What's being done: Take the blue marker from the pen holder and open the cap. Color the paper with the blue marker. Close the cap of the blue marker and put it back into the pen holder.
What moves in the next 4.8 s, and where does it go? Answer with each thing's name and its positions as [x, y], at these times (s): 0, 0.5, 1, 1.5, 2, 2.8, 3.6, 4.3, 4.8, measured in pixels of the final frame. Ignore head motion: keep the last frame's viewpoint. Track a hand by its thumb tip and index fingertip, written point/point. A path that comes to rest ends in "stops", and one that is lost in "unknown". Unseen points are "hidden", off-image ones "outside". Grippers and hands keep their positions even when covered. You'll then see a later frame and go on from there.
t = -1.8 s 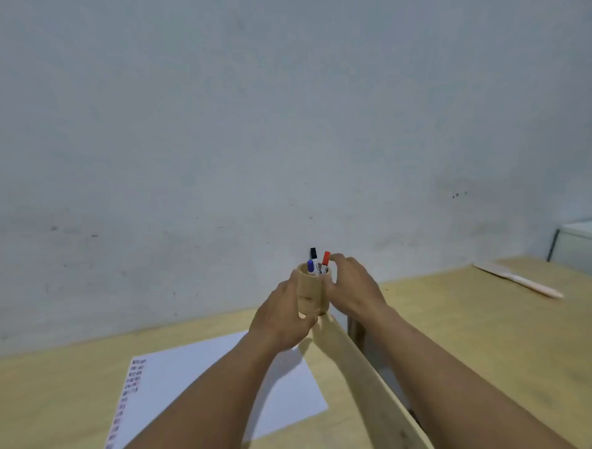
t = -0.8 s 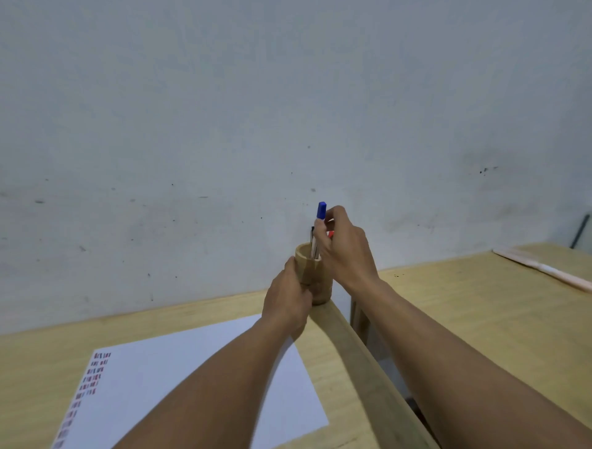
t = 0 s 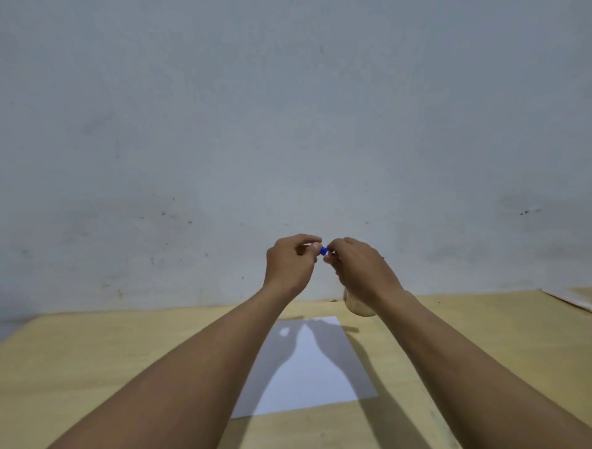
blue marker: [331, 254] [305, 252] [269, 263] [247, 291] [242, 311] [237, 324] [248, 311] [264, 289] [277, 289]
blue marker cap: [322, 250] [270, 250] [223, 267] [175, 347] [188, 340] [187, 345] [185, 340] [221, 299] [239, 290]
left hand: [314, 242]/[321, 241] [260, 245]/[268, 248] [213, 260]/[223, 271] [161, 345]/[164, 358] [184, 339]/[186, 319] [177, 359]/[172, 338] [183, 342]/[189, 340] [215, 292]/[219, 295] [234, 280]/[242, 284]
right hand: [329, 252]/[331, 256] [290, 244]/[282, 260] [241, 264]/[234, 267] [222, 303]/[217, 307] [217, 327]/[217, 333] [214, 339]/[219, 353] [225, 320]/[224, 326] [242, 291]/[235, 298] [254, 286]/[269, 286]

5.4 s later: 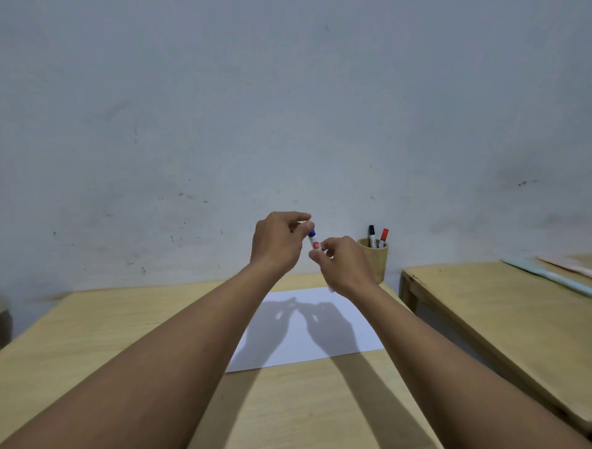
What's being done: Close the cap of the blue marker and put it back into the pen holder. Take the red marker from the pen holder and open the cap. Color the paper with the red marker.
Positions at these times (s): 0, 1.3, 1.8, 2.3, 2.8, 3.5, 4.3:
blue marker: [316, 245] [369, 240] stops
blue marker cap: [311, 232] [368, 229] stops
red marker: [382, 244] [387, 241] [384, 237] [369, 213] [314, 225] [295, 239] [258, 287]
red marker cap: [384, 234] [389, 231] [386, 222] [357, 202] [301, 222] [247, 252] [218, 303]
left hand: [308, 218]/[310, 215] [385, 263]/[367, 250] [379, 261]/[363, 249] [342, 219]/[337, 213] [300, 219]/[307, 223] [244, 245]/[250, 249] [220, 306]/[215, 288]
right hand: [314, 245]/[316, 258] [387, 236]/[394, 229] [381, 227]/[386, 224] [363, 207]/[357, 205] [316, 220]/[325, 239] [274, 246]/[269, 249] [243, 298]/[247, 304]

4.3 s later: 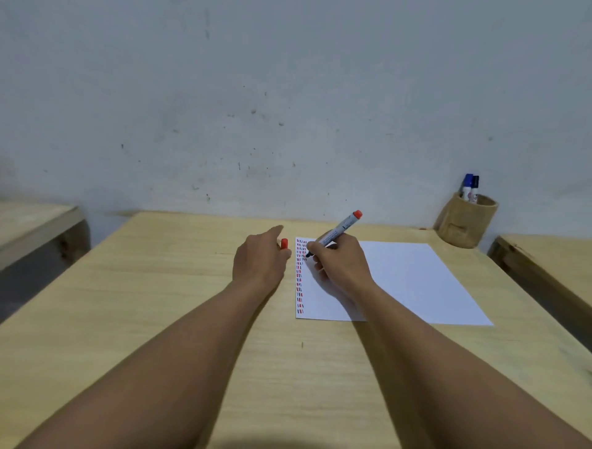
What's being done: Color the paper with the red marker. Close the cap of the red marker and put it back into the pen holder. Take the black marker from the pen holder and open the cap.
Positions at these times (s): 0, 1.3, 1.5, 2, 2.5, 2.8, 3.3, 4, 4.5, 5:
red marker: [336, 232] [341, 232] [345, 229] [369, 212] [401, 205] [404, 205] [411, 208] [504, 180] [475, 195] [464, 197]
red marker cap: [284, 243] [284, 245] [284, 243] [314, 212] [356, 203] [360, 200] [405, 180] [530, 150] [478, 182] [463, 184]
left hand: [286, 248]/[280, 227] [278, 246]/[269, 225] [288, 245]/[287, 231] [315, 209]/[317, 210] [348, 199]/[350, 201] [355, 193]/[365, 194] [411, 171]/[409, 162] [474, 220]/[444, 188] [484, 225]/[461, 211] [486, 226]/[461, 208]
right hand: [313, 242]/[316, 249] [316, 237]/[317, 245] [325, 230]/[320, 240] [350, 207]/[345, 216] [379, 196]/[374, 204] [381, 194]/[404, 199] [409, 194]/[403, 201] [523, 158]/[520, 159] [476, 188]/[476, 198] [474, 194]/[473, 197]

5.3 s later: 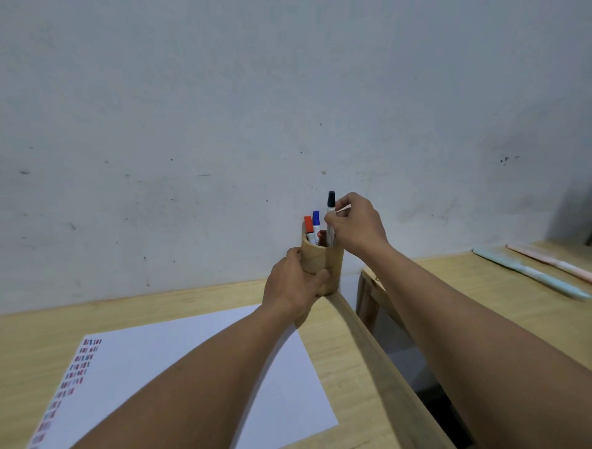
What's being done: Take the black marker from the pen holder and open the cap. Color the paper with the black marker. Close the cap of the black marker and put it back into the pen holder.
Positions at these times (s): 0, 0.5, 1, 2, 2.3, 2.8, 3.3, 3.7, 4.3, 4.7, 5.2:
black marker: [331, 227] [281, 202] [160, 248] [134, 294] [134, 313] [118, 343] [114, 346] [121, 343] [135, 326] [144, 307] [163, 303]
black marker cap: [331, 198] [263, 182] [141, 244] [17, 317] [39, 359] [40, 368] [40, 373] [40, 373] [34, 351] [73, 318] [96, 301]
left hand: [328, 269]/[305, 251] [226, 226]/[230, 212] [134, 234]/[144, 242] [25, 318]/[21, 314] [30, 374]/[36, 355] [19, 380]/[16, 352] [9, 406]/[13, 365] [1, 405]/[11, 379] [29, 358]/[45, 352] [54, 313]/[65, 314] [75, 297]/[95, 299]
right hand: [330, 211]/[334, 206] [281, 196]/[273, 199] [169, 243]/[178, 237] [96, 294]/[87, 304] [80, 332]/[93, 338] [84, 363]/[94, 377] [83, 370]/[93, 395] [88, 362]/[93, 382] [108, 334]/[99, 349] [113, 306]/[104, 320] [120, 296]/[123, 307]

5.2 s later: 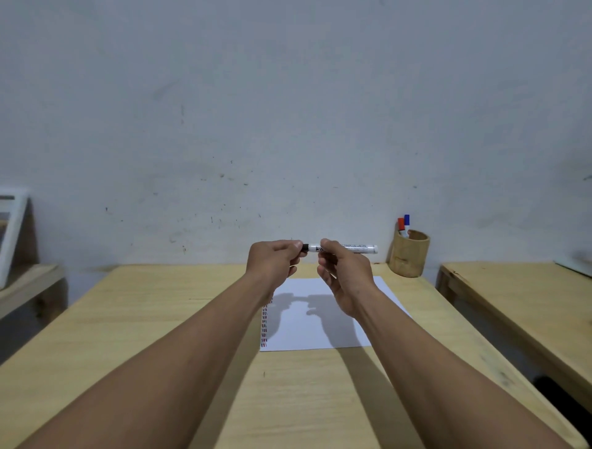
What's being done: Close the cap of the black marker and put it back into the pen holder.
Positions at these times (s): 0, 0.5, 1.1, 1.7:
black marker: [342, 249] [343, 237] [416, 218] [417, 230]
black marker cap: [304, 247] [326, 230] [415, 199] [419, 216]
left hand: [298, 244]/[304, 246] [319, 221]/[329, 227] [382, 232]/[369, 221] [416, 260]/[401, 249]
right hand: [320, 244]/[320, 250] [343, 244]/[338, 230] [415, 218]/[411, 228] [415, 226]/[419, 238]

